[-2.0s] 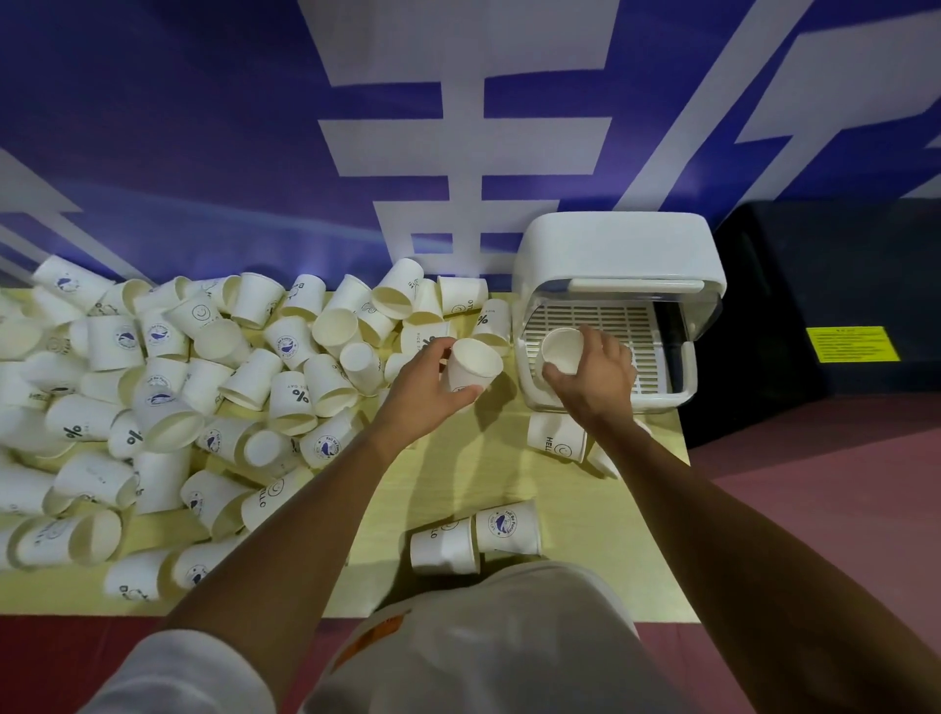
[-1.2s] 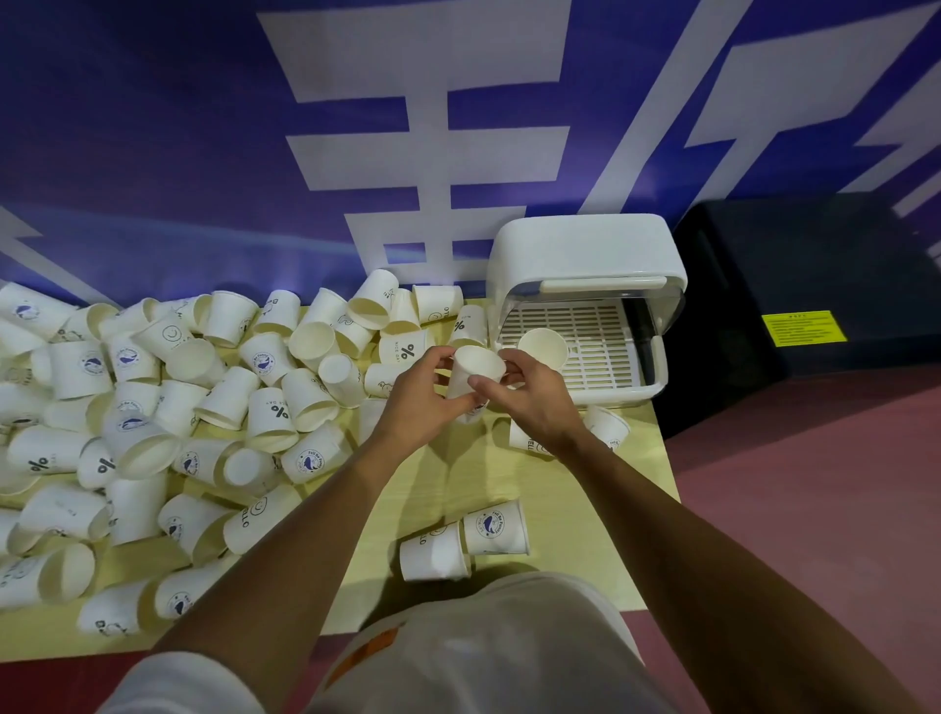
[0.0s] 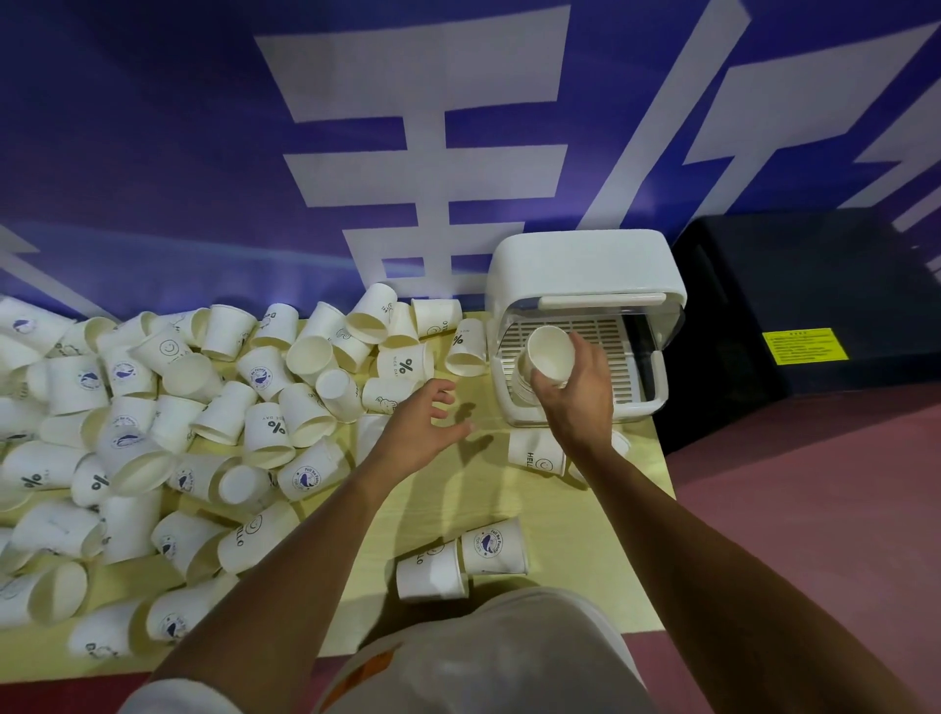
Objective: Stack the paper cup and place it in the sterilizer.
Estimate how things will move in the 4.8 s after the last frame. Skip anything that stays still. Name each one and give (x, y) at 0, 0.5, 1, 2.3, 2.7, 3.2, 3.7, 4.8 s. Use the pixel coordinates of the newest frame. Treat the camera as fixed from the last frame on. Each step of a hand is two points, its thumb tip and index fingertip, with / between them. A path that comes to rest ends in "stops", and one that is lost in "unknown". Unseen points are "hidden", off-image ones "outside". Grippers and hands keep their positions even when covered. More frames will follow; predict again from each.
HELLO smiley paper cup: (537, 452) (537, 452) (537, 452) (553, 454) (537, 460) (489, 443) (476, 421) (481, 403)
paper cup with blue logo: (613, 446) (613, 446) (613, 446) (646, 448) (627, 455) (562, 422) (548, 356) (543, 364)
left hand: (475, 424)/(456, 386) (476, 421)/(457, 386) (510, 438)/(505, 420) (560, 474)/(550, 429) (548, 470)/(524, 448) (498, 446)/(482, 418) (484, 427)/(467, 398) (488, 398)/(471, 384)
right hand: (532, 365)/(570, 336) (526, 395)/(560, 355) (588, 404)/(581, 409) (597, 449)/(624, 444) (588, 450)/(615, 448) (558, 412)/(593, 402) (544, 370)/(581, 343) (523, 382)/(531, 425)

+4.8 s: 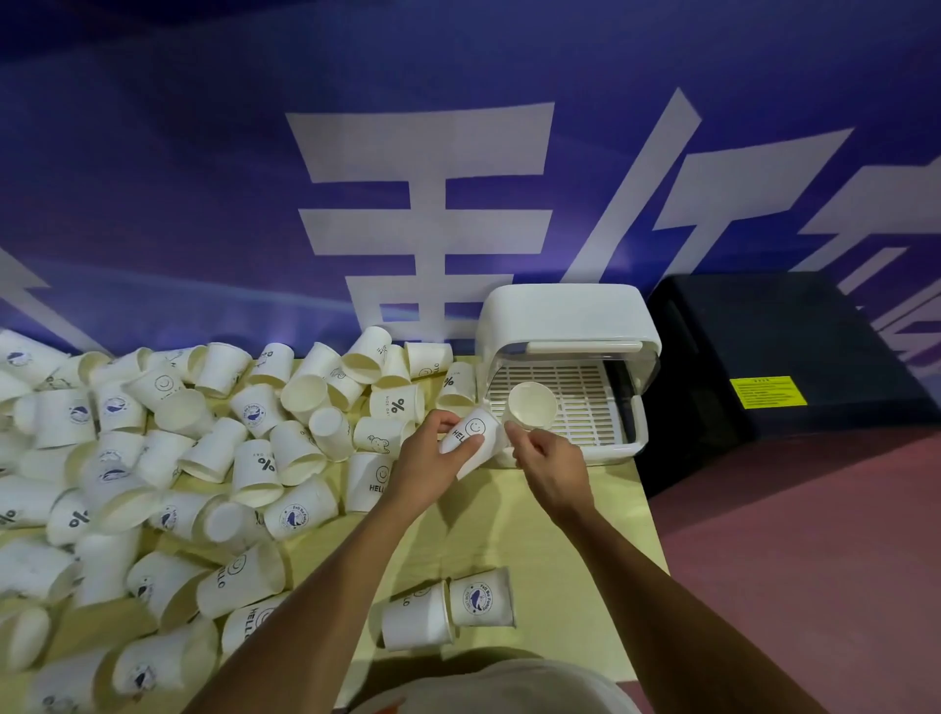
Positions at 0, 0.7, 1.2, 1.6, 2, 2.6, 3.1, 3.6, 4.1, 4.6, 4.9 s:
HELLO smiley paper cup: (472, 440) (488, 427) (506, 409) (541, 383) (533, 393) (531, 406) stops
left hand: (479, 435)/(463, 422) (481, 432)/(469, 421) (480, 426)/(476, 417) (485, 436)/(483, 424) (477, 432)/(479, 422) (478, 435)/(480, 424) (419, 465)/(422, 456) (283, 558)/(285, 547) (377, 620)/(370, 587) (445, 658)/(433, 588) (451, 659)/(440, 594)
right hand: (512, 420)/(519, 463) (484, 433)/(509, 420) (503, 412)/(525, 393) (537, 395)/(563, 369) (529, 410)/(554, 380) (531, 431)/(552, 396) (466, 454)/(470, 426) (333, 534)/(329, 512) (410, 579)/(405, 554) (477, 603)/(486, 557) (491, 633)/(500, 567)

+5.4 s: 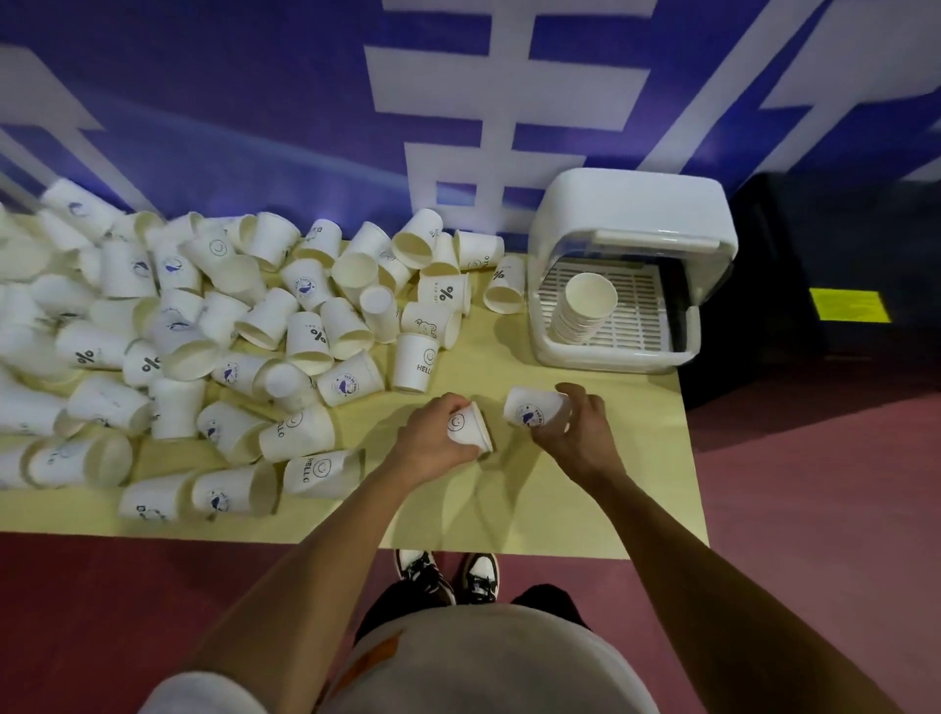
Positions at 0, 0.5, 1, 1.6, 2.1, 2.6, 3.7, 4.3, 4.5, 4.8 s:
HELLO smiley paper cup: (466, 427) (486, 340) (501, 319) (519, 317) (537, 297) (587, 253) (586, 299) hidden hidden hidden
paper cup with blue logo: (535, 411) (575, 301) (596, 287) (585, 295) hidden hidden hidden hidden hidden hidden
stack of paper cups: (582, 309) (582, 309) (582, 309) (582, 309) (582, 309) (582, 309) (582, 308) (573, 275) stops
left hand: (486, 455)/(470, 409) (499, 362)/(480, 316) (515, 324)/(485, 283) (536, 323)/(509, 279) (556, 299)/(530, 263) (563, 308)/(534, 273) (550, 323)/(525, 306) (538, 312)/(518, 301) (541, 311)/(521, 299) (557, 315)/(535, 301)
right hand: (534, 434)/(557, 393) (552, 315)/(604, 277) (600, 302)/(627, 245) (576, 311)/(609, 275) (552, 267)/(571, 261) (596, 239)/(636, 216) (562, 321)/(599, 292) (557, 277)/(585, 268) (561, 279)/(583, 274) (573, 297)/(592, 288)

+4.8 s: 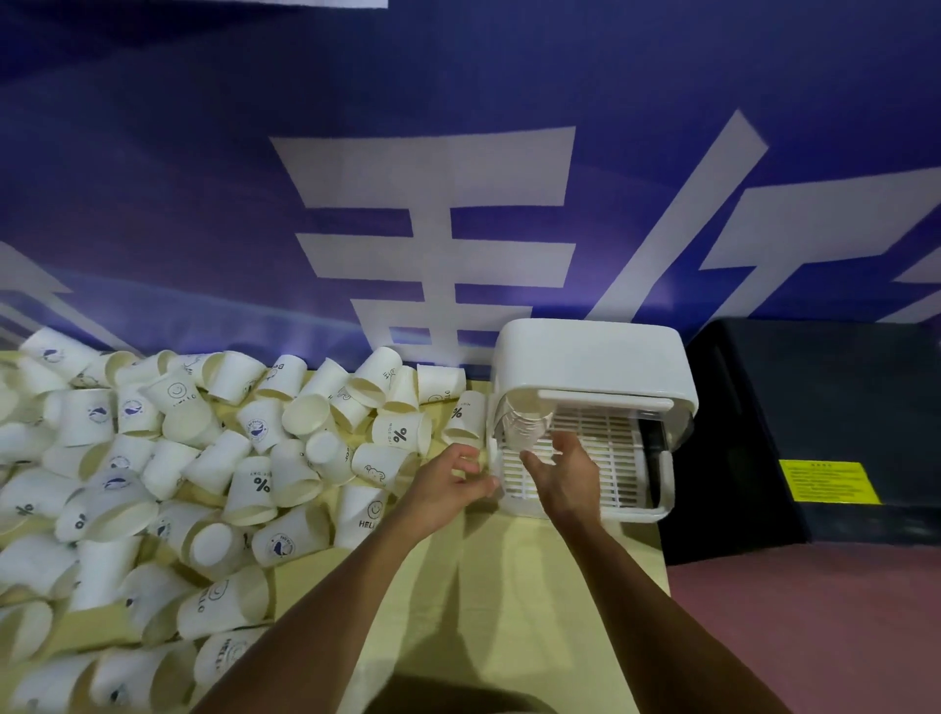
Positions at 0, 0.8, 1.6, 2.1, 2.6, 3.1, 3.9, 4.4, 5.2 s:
paper cup with black drawing: (54, 688) (54, 688) (60, 690) (60, 678) (71, 609) (220, 539) (442, 498) (459, 478) (476, 473)
paper cup with blue logo: (141, 679) (141, 679) (142, 672) (146, 659) (155, 583) (302, 535) (529, 475) (529, 462) (524, 476)
left hand: (500, 479)/(482, 455) (210, 631)/(192, 606) outside/(65, 651) (57, 713)/(52, 653) (94, 627)/(58, 606) (236, 541)/(213, 519) (458, 510)/(425, 478) (470, 497)/(450, 461) (488, 489)/(468, 450)
right hand: (523, 452)/(547, 437) (246, 599)/(264, 561) outside/(132, 662) (114, 709)/(141, 643) (115, 624)/(158, 563) (274, 568)/(312, 516) (502, 488)/(550, 449) (509, 483)/(548, 443) (511, 453)/(518, 455)

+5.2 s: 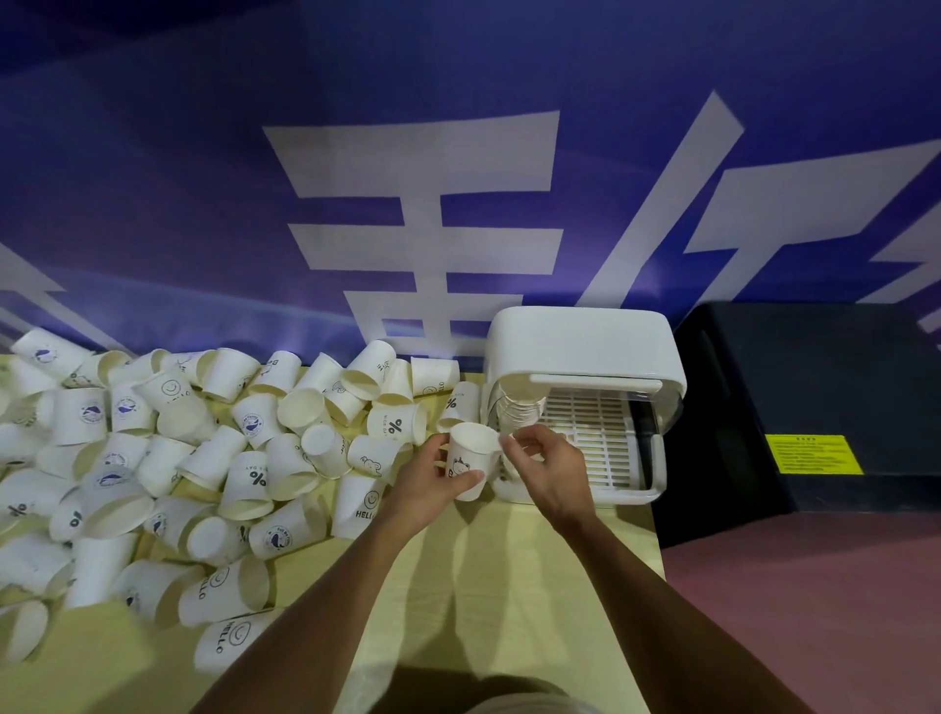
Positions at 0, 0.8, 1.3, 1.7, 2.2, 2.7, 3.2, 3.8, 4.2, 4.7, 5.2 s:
paper cup with black drawing: (470, 458) (530, 441) (526, 454) (516, 459) (516, 459) (516, 459) (516, 459) (516, 459) (516, 459) (516, 459) hidden
HELLO smiley paper cup: (234, 642) (234, 642) (234, 642) (234, 642) (234, 642) (241, 647) (270, 626) (271, 594) (332, 544) (436, 503) (454, 467)
HELLO smiley paper cup: (357, 505) (357, 505) (357, 505) (357, 505) (357, 505) (357, 505) (357, 505) (357, 511) (414, 490) (544, 446) (533, 441)
left hand: (483, 473)/(462, 436) (481, 475)/(466, 447) (471, 479)/(457, 453) (455, 480)/(441, 455) (317, 571)/(298, 545) (224, 674)/(229, 625) (277, 659)/(260, 605) (279, 624)/(256, 588) (345, 565)/(318, 540) (446, 528)/(421, 495) (463, 488)/(440, 454)
right hand: (504, 437)/(512, 439) (517, 459)/(548, 420) (509, 475)/(549, 438) (495, 461)/(508, 435) (348, 559)/(357, 519) (291, 597)/(306, 568) (348, 534)/(365, 531) (339, 539)/(384, 525) (401, 523)/(422, 499) (528, 486)/(555, 457) (510, 473)/(548, 440)

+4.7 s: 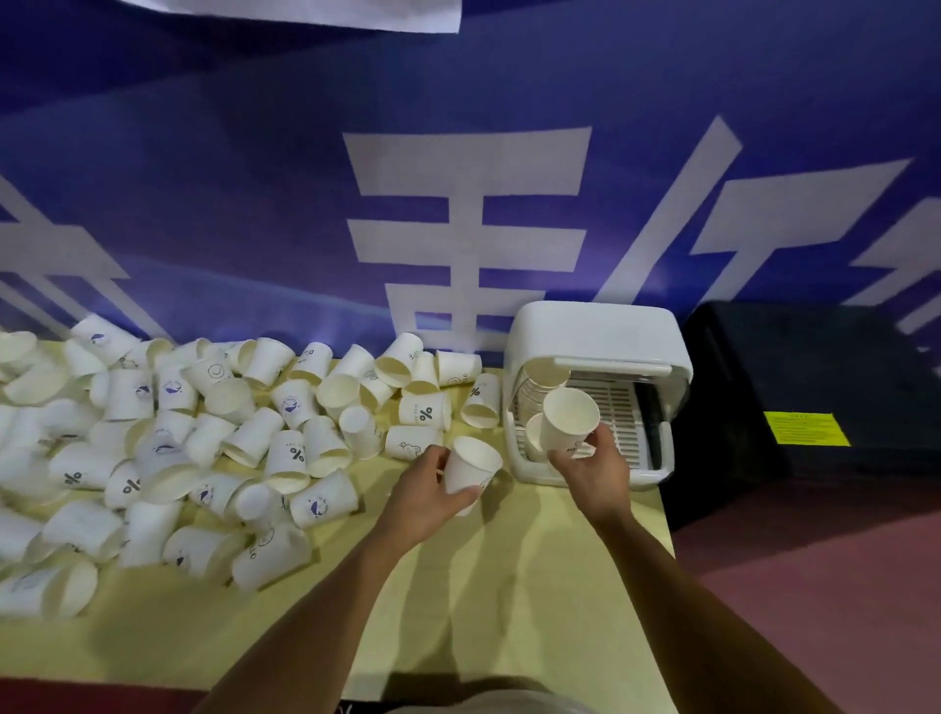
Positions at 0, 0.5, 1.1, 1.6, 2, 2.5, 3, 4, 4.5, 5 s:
HELLO smiley paper cup: (469, 470) (483, 441) (510, 423) (553, 410) (554, 421) (542, 430) (530, 428) stops
HELLO smiley paper cup: (272, 555) (272, 555) (272, 555) (272, 555) (272, 555) (272, 555) (272, 555) (286, 548) (297, 552) (315, 559)
paper cup with blue logo: (324, 501) (324, 501) (324, 501) (324, 501) (324, 501) (324, 501) (324, 501) (322, 499) (336, 503) (344, 507)
left hand: (480, 489)/(455, 463) (493, 457)/(471, 429) (526, 436)/(502, 413) (509, 450)/(498, 420) (499, 447)/(490, 424) (495, 446)/(486, 423) (478, 457)/(468, 433) (276, 574)/(268, 531) (282, 573)/(282, 522) (306, 580)/(295, 532)
right hand: (553, 455)/(576, 431) (534, 448)/(567, 422) (532, 415)/(537, 418) (544, 422)/(571, 399) (537, 431)/(568, 404) (528, 443)/(557, 414) (519, 430)/(527, 410) (324, 516)/(338, 479) (342, 518)/(339, 473) (346, 520)/(356, 478)

